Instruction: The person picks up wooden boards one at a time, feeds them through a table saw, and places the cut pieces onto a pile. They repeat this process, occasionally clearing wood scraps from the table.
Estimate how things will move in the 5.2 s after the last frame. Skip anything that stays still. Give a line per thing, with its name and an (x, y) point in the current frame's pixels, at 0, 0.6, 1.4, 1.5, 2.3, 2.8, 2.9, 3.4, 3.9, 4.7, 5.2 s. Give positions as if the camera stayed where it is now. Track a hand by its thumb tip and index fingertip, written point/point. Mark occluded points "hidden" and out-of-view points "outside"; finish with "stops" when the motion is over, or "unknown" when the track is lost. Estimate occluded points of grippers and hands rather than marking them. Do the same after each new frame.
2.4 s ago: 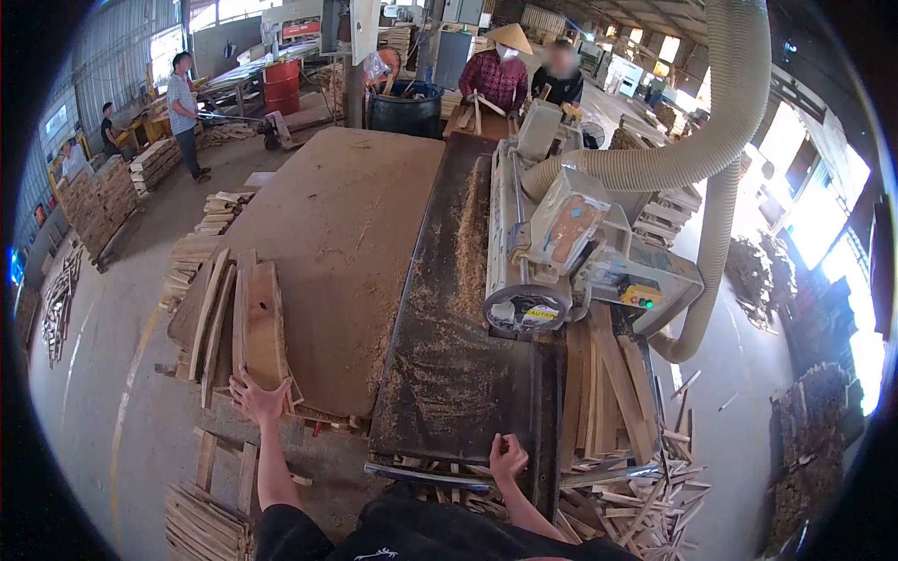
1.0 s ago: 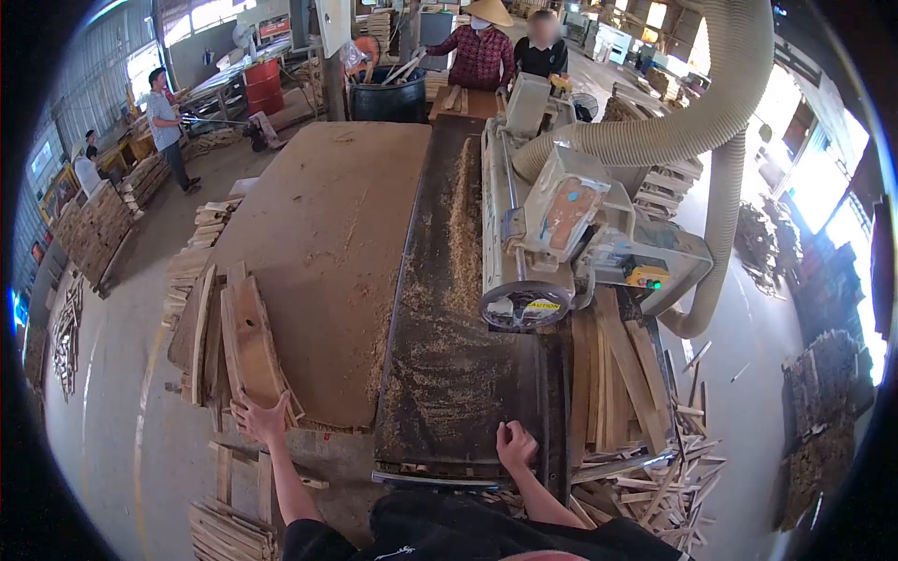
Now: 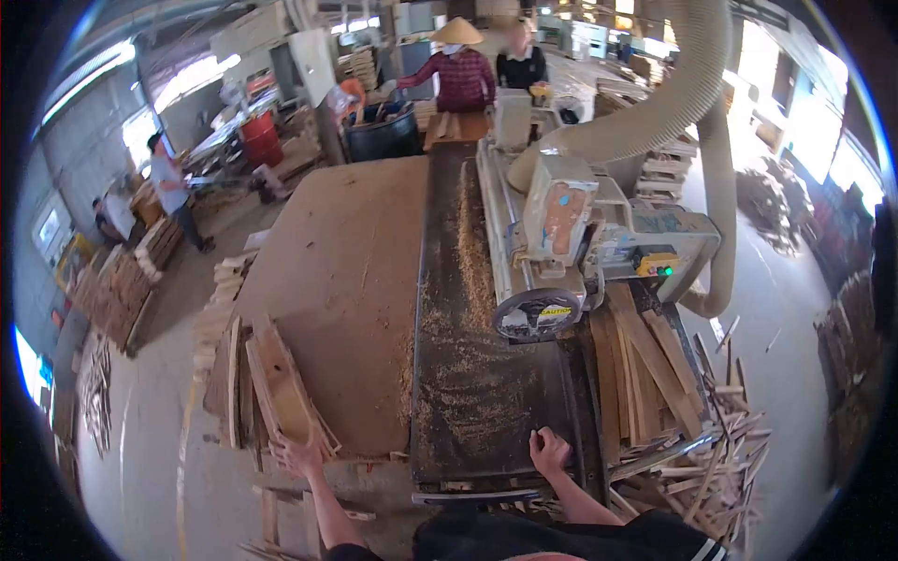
wide wooden board with a curved edge: (283, 383) (288, 399) (401, 472) (412, 473) (544, 440) (542, 407) (538, 393) (521, 361) (514, 353) hidden hidden
pale flat wooden plank: (273, 381) (273, 381) (273, 381) (273, 381) (273, 381) (273, 381) (273, 381) (273, 381) (301, 395) (502, 449) (554, 415)
left hand: (312, 432)/(272, 434) (287, 457)/(290, 454) (460, 534)/(433, 512) (465, 541)/(432, 514) (542, 510)/(515, 468) (539, 463)/(519, 421) (537, 449)/(515, 405) (326, 408)/(299, 404) (327, 430)/(329, 424) (506, 483)/(505, 477) unknown
right hand: (532, 435)/(539, 440) (533, 434)/(540, 440) (425, 481)/(430, 449) (436, 486)/(443, 452) (552, 501)/(542, 499) (550, 456)/(546, 465) (550, 442)/(545, 452) (546, 390)/(537, 402) (490, 412)/(488, 401) (524, 520)/(536, 505) (554, 478)/(541, 486)

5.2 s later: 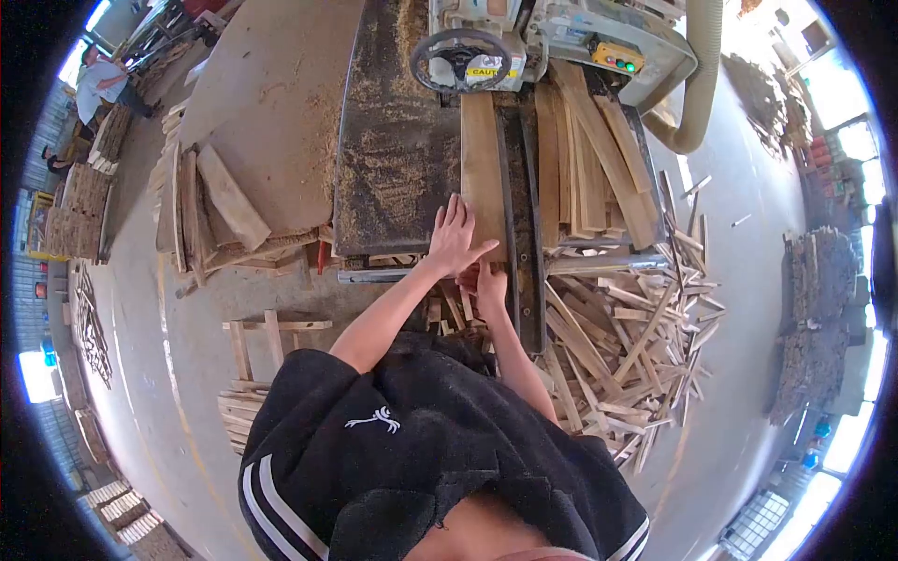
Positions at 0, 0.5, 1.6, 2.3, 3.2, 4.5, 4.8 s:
pale flat wooden plank: (481, 175) (470, 147) (453, 111) hidden hidden hidden hidden
brown flat wooden plank: (233, 195) (233, 195) (324, 230) (482, 184) (450, 118) hidden hidden
long narrow pale wooden slat: (178, 206) (178, 206) (178, 206) (178, 206) (178, 206) (312, 182) (431, 212)
right hand: (483, 254)/(470, 264) (484, 191)/(473, 204) (399, 277)/(377, 248) (495, 269)/(479, 272) (491, 143)/(480, 159) (389, 240)/(391, 220) (442, 291)/(450, 259)

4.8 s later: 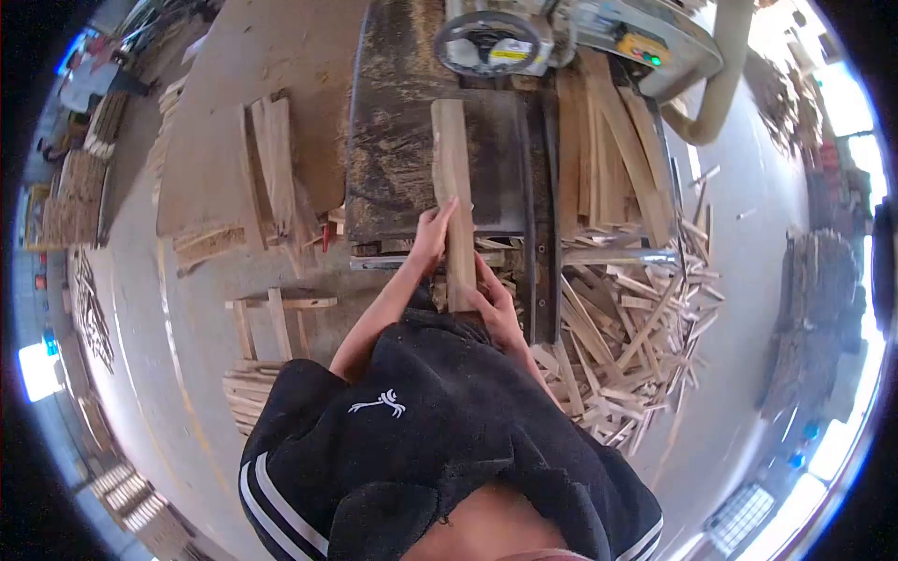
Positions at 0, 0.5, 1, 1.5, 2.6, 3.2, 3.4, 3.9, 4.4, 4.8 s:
wide wooden board with a curved edge: hidden outside outside outside (473, 180) (500, 146) (493, 127) (480, 102) (473, 77) hidden
long narrow pale wooden slat: (453, 203) (510, 162) (505, 124) (502, 105) hidden hidden hidden hidden hidden hidden
narrow rough-edged wooden slat: (282, 168) (282, 168) (282, 168) (282, 168) (282, 168) (282, 168) (282, 168) (281, 153) (350, 148) (444, 176)
left hand: (456, 201)/(466, 208) (527, 220)/(504, 179) (425, 84)/(423, 81) (401, 24)/(366, 16) (459, 287)/(450, 239) (478, 227)/(482, 183) (475, 189)/(472, 145) (299, 165)/(269, 162) (325, 134)/(344, 129) (418, 147)/(443, 143)
right hand: (465, 287)/(471, 252) (511, 248)/(495, 261) (506, 174)/(492, 185) (501, 123)/(490, 137) (482, 279)/(473, 282) (501, 215)/(493, 234) (505, 183)/(495, 200) (503, 128)/(491, 144) (440, 174)/(443, 145) (470, 276)/(485, 242)

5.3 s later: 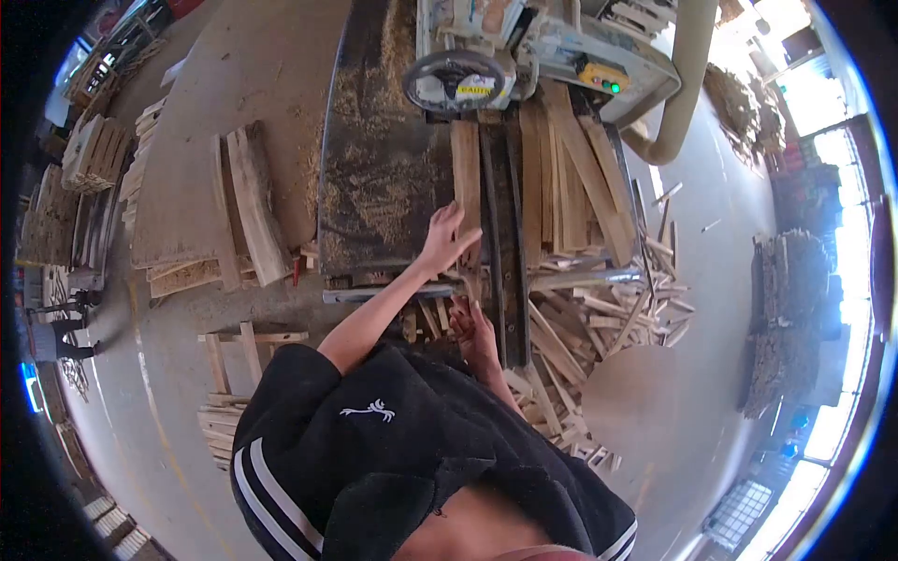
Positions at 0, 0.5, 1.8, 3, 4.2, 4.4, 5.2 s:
narrow rough-edged wooden slat: (467, 203) (472, 175) (461, 121) hidden hidden hidden hidden
thick bark-faced wooden slab: (257, 203) (257, 203) (258, 197) (466, 201) (449, 140) (435, 129) hidden
thin brown wooden strip: (223, 212) (223, 212) (223, 212) (223, 212) (230, 183) (289, 183) (474, 212)
left hand: (477, 228)/(464, 205) (484, 196)/(465, 161) (277, 211)/(241, 210) (474, 223)/(441, 191) (240, 205)/(227, 203) (281, 185)/(294, 180) (481, 265)/(465, 231)
right hand: (478, 303)/(463, 300) (484, 253)/(470, 267) (428, 232)/(426, 234) (473, 287)/(459, 302) (464, 167)/(453, 181) (399, 200)/(396, 196) (464, 306)/(468, 306)

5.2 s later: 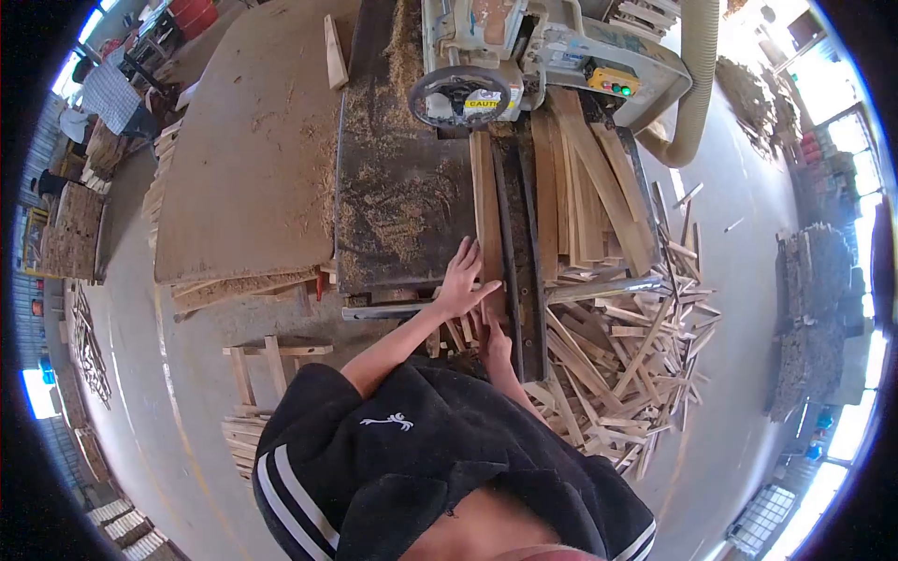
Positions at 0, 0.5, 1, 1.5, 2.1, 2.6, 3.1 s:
thin brown wooden strip: (488, 227) (485, 183) (477, 154) (468, 130) hidden hidden hidden
narrow sawn wooden strip: (334, 52) (334, 52) (326, 43) (355, 160) (494, 242) (491, 195) (479, 158)
left hand: (496, 282)/(480, 247) (421, 160)/(418, 158) (335, 78)/(322, 73) (387, 206)/(382, 182) (500, 287)/(491, 269) (478, 204)/(484, 199) (465, 187)/(470, 182)
right hand: (483, 321)/(487, 320) (484, 228)/(476, 249) (484, 180)/(476, 198) (407, 243)/(413, 209) (490, 333)/(478, 331) (487, 256)/(475, 273) (485, 193)/(473, 206)

